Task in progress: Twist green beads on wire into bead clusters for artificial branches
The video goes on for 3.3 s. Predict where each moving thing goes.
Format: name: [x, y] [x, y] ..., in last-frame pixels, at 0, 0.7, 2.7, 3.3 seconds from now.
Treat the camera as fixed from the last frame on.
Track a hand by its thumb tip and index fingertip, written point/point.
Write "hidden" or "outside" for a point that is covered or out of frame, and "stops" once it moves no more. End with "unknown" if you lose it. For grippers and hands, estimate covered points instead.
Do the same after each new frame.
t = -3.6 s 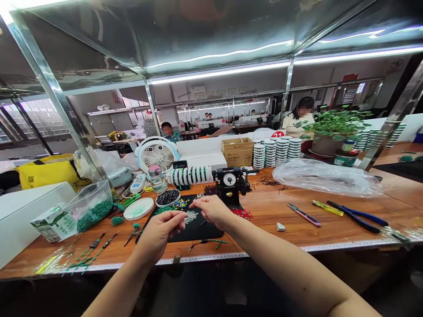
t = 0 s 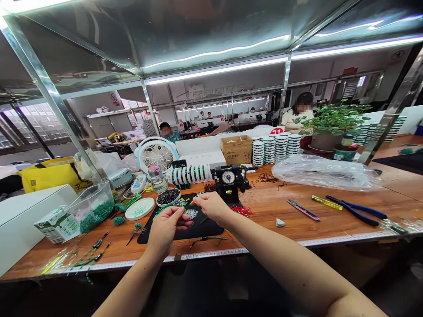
thin wire with green beads: [189, 204] [192, 204] [198, 202] [193, 197]
right hand: [194, 198]/[191, 206] [194, 198]/[191, 206] [202, 198]/[202, 202] [194, 194]/[192, 200]

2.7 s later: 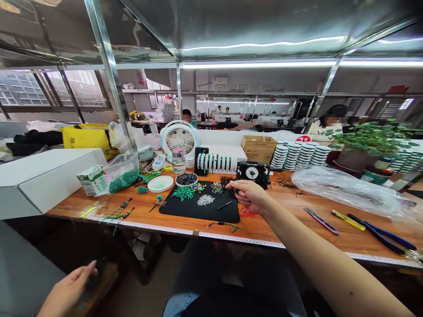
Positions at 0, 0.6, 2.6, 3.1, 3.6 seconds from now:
right hand: [231, 183]/[228, 188] [225, 178]/[221, 183] [222, 183]/[219, 188] [226, 182]/[223, 188] [222, 182]/[219, 187]

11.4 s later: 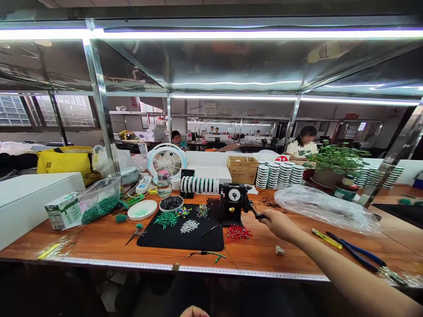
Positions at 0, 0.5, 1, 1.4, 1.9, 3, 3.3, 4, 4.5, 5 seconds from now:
black winding machine crank handle: [258, 216] [260, 197] [255, 192] [245, 202] stops
thin wire with green beads: hidden [207, 222] [210, 193] [212, 190] [210, 192] [214, 189] [213, 183] [210, 182] stops
right hand: [260, 218]/[259, 221] [261, 197]/[259, 199] [253, 188]/[249, 183] [215, 180]/[210, 177] unknown

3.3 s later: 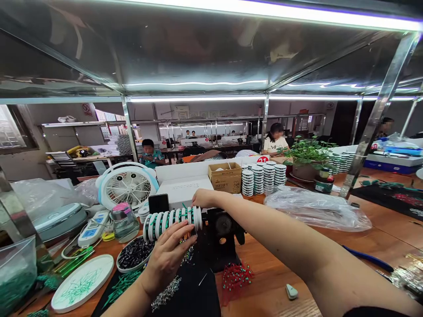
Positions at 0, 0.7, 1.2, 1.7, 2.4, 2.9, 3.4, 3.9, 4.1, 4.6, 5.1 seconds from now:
thin wire with green beads: [192, 219] [189, 220] [187, 220] [187, 218] [187, 219] [185, 211] [184, 218] [184, 221] [184, 220] [182, 215] [178, 220]
right hand: [189, 203]/[192, 204] [190, 213]/[189, 216] [190, 215]/[189, 218] [189, 214]/[188, 217] [189, 215]/[189, 219] [184, 202]/[183, 206] [186, 214]/[184, 218] [185, 218]/[183, 217] [185, 218]/[183, 216] [173, 205]/[172, 207] [183, 225]/[178, 220]

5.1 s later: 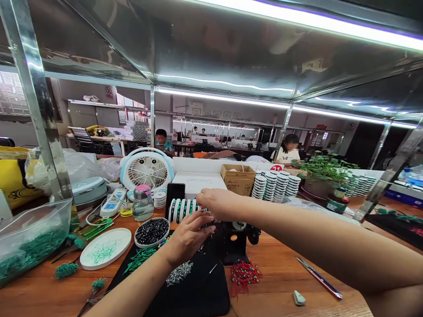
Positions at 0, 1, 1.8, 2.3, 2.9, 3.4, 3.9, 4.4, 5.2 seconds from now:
row of white spools: [193, 210] [196, 209] [199, 211] [198, 211] [199, 211] [200, 211] [205, 211] [205, 212] [196, 211]
left hand: [208, 232]/[217, 230] [212, 219]/[218, 219] [218, 208]/[219, 210] [218, 208]/[219, 209] [218, 204]/[219, 203] [219, 203]/[219, 202] [218, 210]/[220, 210] [219, 210]/[220, 210] [212, 199]/[209, 199]
right hand: [207, 212]/[202, 207] [214, 263]/[205, 263] [174, 256]/[176, 255] [171, 258]/[170, 258] [169, 249]/[168, 249] [171, 251]/[171, 249] [224, 201]/[223, 204] [219, 204]/[218, 207] [217, 204]/[216, 206]

